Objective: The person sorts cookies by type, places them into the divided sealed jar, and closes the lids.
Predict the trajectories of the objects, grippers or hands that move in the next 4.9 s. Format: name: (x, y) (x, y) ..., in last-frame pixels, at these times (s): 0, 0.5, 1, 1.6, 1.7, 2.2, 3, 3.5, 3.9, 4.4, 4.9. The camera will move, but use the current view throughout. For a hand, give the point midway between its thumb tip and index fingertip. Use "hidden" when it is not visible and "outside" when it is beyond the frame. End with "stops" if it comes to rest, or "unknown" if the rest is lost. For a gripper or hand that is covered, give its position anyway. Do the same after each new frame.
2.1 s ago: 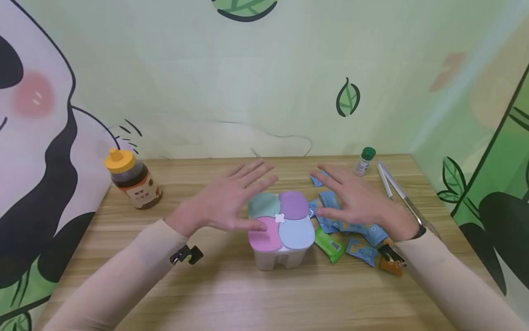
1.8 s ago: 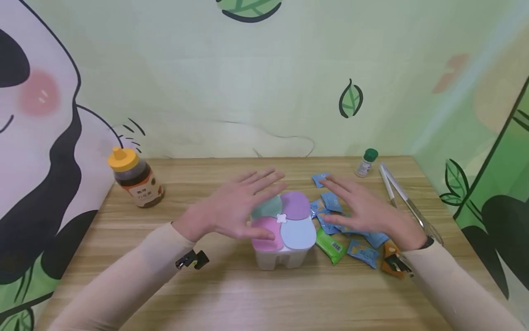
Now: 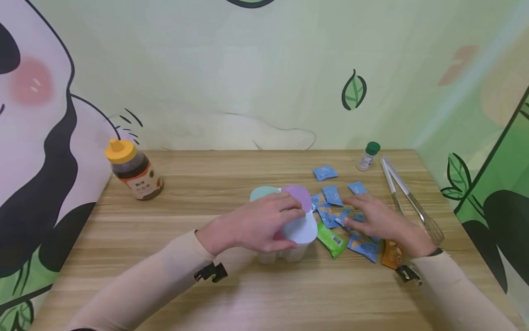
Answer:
small blue cookie packet: (346, 219) (346, 219) (346, 219) (346, 219) (346, 219) (347, 219) (347, 217) (346, 216) (343, 213) (331, 213) (327, 216)
left hand: (295, 226) (296, 228) (297, 229) (296, 229) (296, 227) (292, 215) (280, 208) (279, 208) (280, 208) (286, 198) (290, 198)
right hand: (334, 208) (336, 212) (339, 214) (341, 218) (341, 218) (339, 216) (339, 215) (337, 212) (334, 208) (326, 209) (320, 212)

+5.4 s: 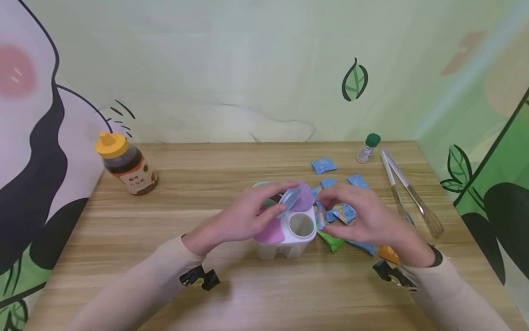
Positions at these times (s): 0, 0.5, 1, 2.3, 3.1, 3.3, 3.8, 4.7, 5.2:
small blue cookie packet: (321, 216) (318, 219) (315, 218) (307, 220) (304, 224) (304, 224) (304, 226) (301, 225) (299, 224)
right hand: (312, 211) (309, 212) (308, 213) (303, 213) (300, 218) (299, 219) (297, 223) (297, 226) (297, 233)

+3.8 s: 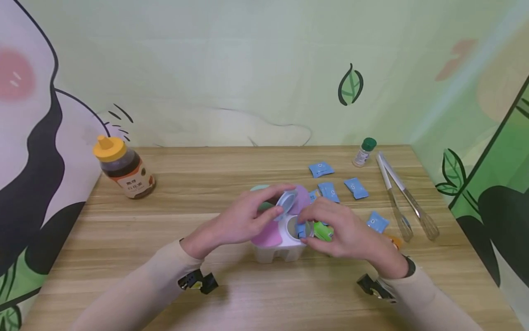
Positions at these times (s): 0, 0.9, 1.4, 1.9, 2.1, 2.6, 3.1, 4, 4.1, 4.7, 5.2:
right hand: (294, 226) (294, 228) (294, 236) (295, 232) (294, 234) (297, 226) (312, 202) (322, 190) (324, 192) (335, 201) (333, 206)

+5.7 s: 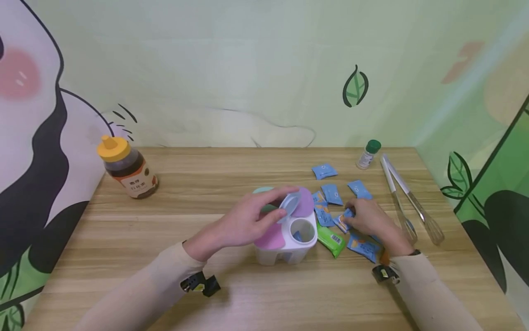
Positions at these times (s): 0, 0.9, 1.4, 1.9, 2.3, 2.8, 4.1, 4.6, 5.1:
small blue cookie packet: (343, 221) (343, 220) (342, 218) (341, 214) (338, 209) (333, 208) (306, 224) (304, 228) (302, 227)
right hand: (335, 210) (337, 205) (335, 203) (337, 201) (335, 198) (332, 199) (310, 215) (301, 221) (301, 224)

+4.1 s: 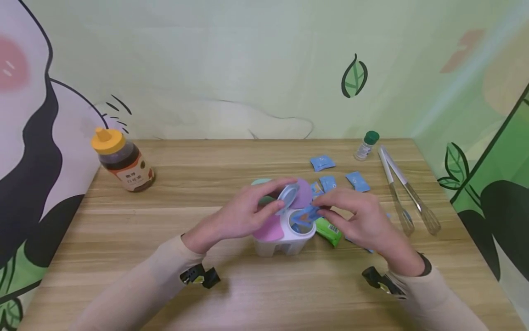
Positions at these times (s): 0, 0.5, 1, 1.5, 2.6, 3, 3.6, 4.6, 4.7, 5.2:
small blue cookie packet: (304, 217) (302, 220) (300, 220) (299, 223) (297, 228) stops
right hand: (309, 207) (300, 214) (299, 217) (298, 221) (312, 197) (318, 184) (321, 176) (318, 181) stops

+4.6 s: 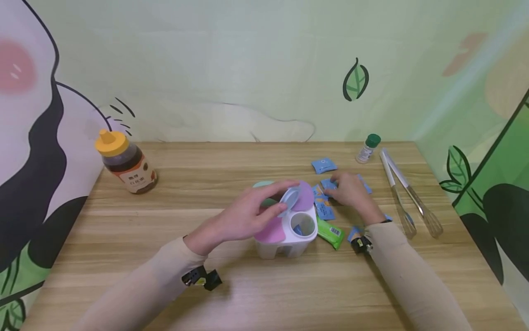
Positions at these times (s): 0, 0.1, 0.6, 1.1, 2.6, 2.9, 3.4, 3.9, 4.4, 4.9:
small blue cookie packet: (330, 187) (330, 186) (330, 186) (331, 185) (334, 190) (328, 199) (315, 212) (305, 220) (303, 224) (301, 226)
right hand: (320, 184) (319, 184) (322, 185) (322, 183) (325, 189) (320, 196) (307, 208) (298, 214) (296, 219) (294, 222)

